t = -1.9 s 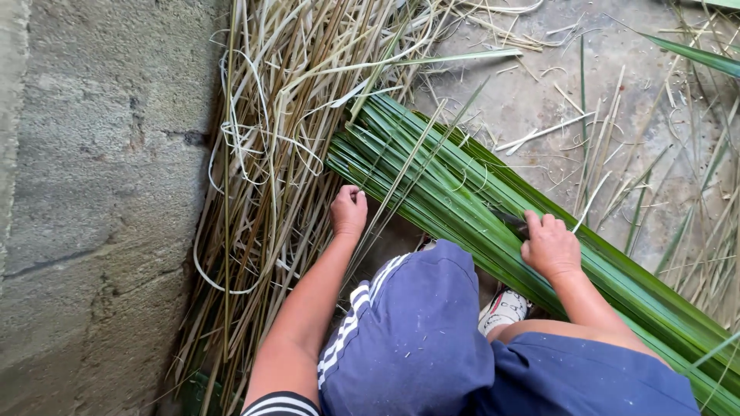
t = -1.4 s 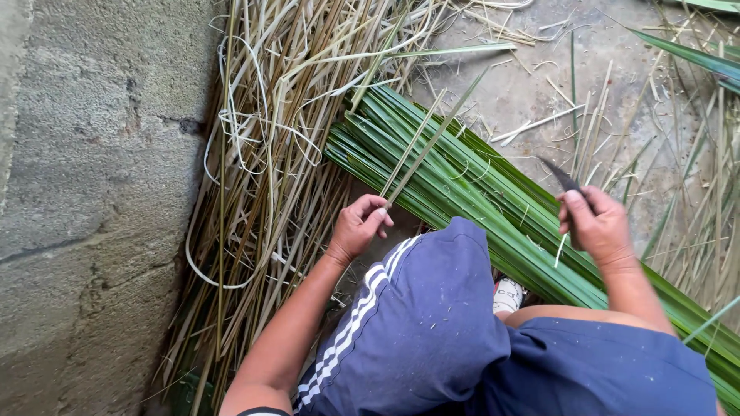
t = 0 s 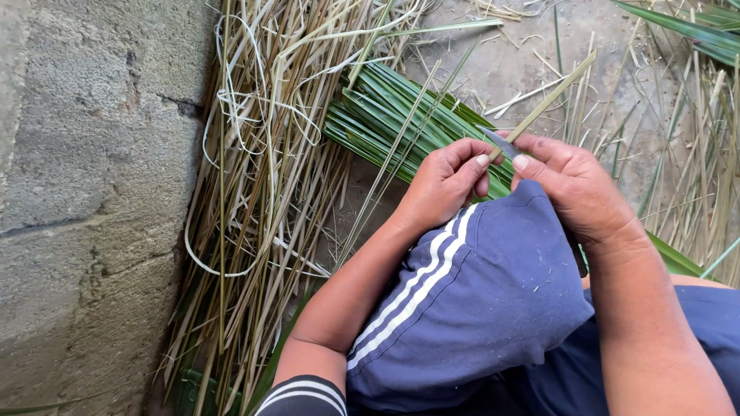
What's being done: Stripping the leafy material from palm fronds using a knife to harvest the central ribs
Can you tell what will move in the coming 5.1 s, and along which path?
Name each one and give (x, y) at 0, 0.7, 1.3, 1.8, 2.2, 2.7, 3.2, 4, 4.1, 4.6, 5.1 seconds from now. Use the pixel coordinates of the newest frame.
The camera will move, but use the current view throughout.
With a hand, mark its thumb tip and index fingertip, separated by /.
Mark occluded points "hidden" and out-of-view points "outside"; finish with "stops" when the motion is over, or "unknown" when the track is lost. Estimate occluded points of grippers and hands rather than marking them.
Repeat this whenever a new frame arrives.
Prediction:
knife with wooden handle: (520, 162) (550, 177) (594, 152) (622, 153) (613, 174) (517, 160) (505, 160) (517, 144) (552, 163) (637, 152) (496, 155)
thin yellow-green palm rib: (523, 125) (521, 124) (522, 132) (516, 145) (492, 154) (508, 145) (504, 143) (507, 142) (510, 140) (503, 145) (510, 124)
left hand: (484, 161)/(498, 163) (480, 162)/(492, 163) (485, 164)/(494, 168) (476, 174)/(487, 177) (471, 166)/(486, 155) (488, 156)/(499, 156) (484, 158)/(491, 164) (482, 163)/(494, 163) (483, 165)/(494, 163) (477, 163)/(490, 166) (476, 150)/(489, 161)
right hand: (523, 166)/(508, 142) (536, 150)/(522, 137) (577, 105)/(567, 101) (641, 68)/(623, 55) (607, 117)/(597, 87) (526, 166)/(506, 137) (515, 169)/(491, 140) (528, 152)/(514, 119) (537, 143)/(524, 110) (628, 95)/(617, 59) (508, 164)/(485, 135)

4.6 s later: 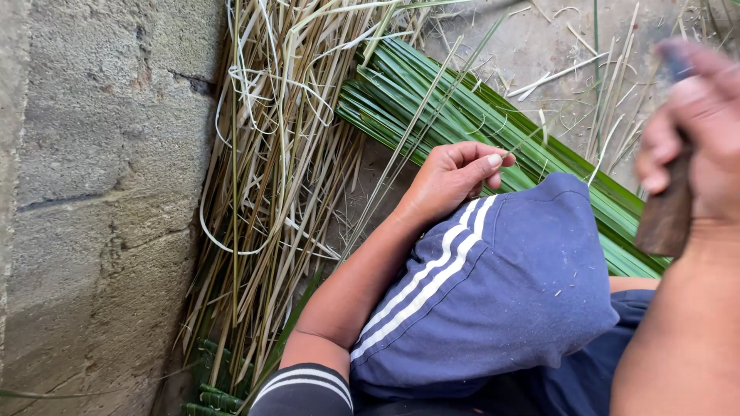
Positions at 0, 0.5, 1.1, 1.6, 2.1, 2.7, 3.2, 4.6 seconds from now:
knife with wooden handle: (678, 156) (518, 152) (519, 155) (662, 154) (512, 145) (647, 146) (517, 150) (518, 140)
thin yellow-green palm rib: (526, 141) (535, 118) (535, 130) (532, 145) (530, 119) (517, 130) (536, 124) (528, 114)
left hand: (496, 159)/(510, 162) (496, 145)/(509, 158) (489, 154)/(496, 171) (489, 165)/(498, 180) (496, 147)/(509, 155) (486, 156)/(499, 163) (492, 148)/(503, 160) (492, 145)/(506, 152)
right hand: (673, 91)/(665, 50) (530, 162)/(507, 129) (529, 165)/(507, 140) (677, 78)/(647, 58) (529, 158)/(510, 127) (638, 96)/(627, 66) (529, 164)/(505, 132) (535, 151)/(518, 126)

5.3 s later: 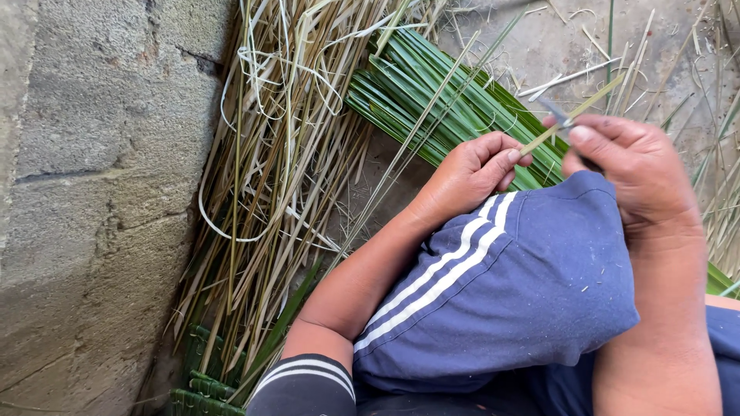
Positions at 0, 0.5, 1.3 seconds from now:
knife with wooden handle: (569, 129) (654, 166) (536, 145)
thin yellow-green palm rib: (553, 131) (526, 148) (554, 130)
right hand: (580, 136)/(569, 125) (651, 114)/(642, 85) (549, 161)/(525, 138)

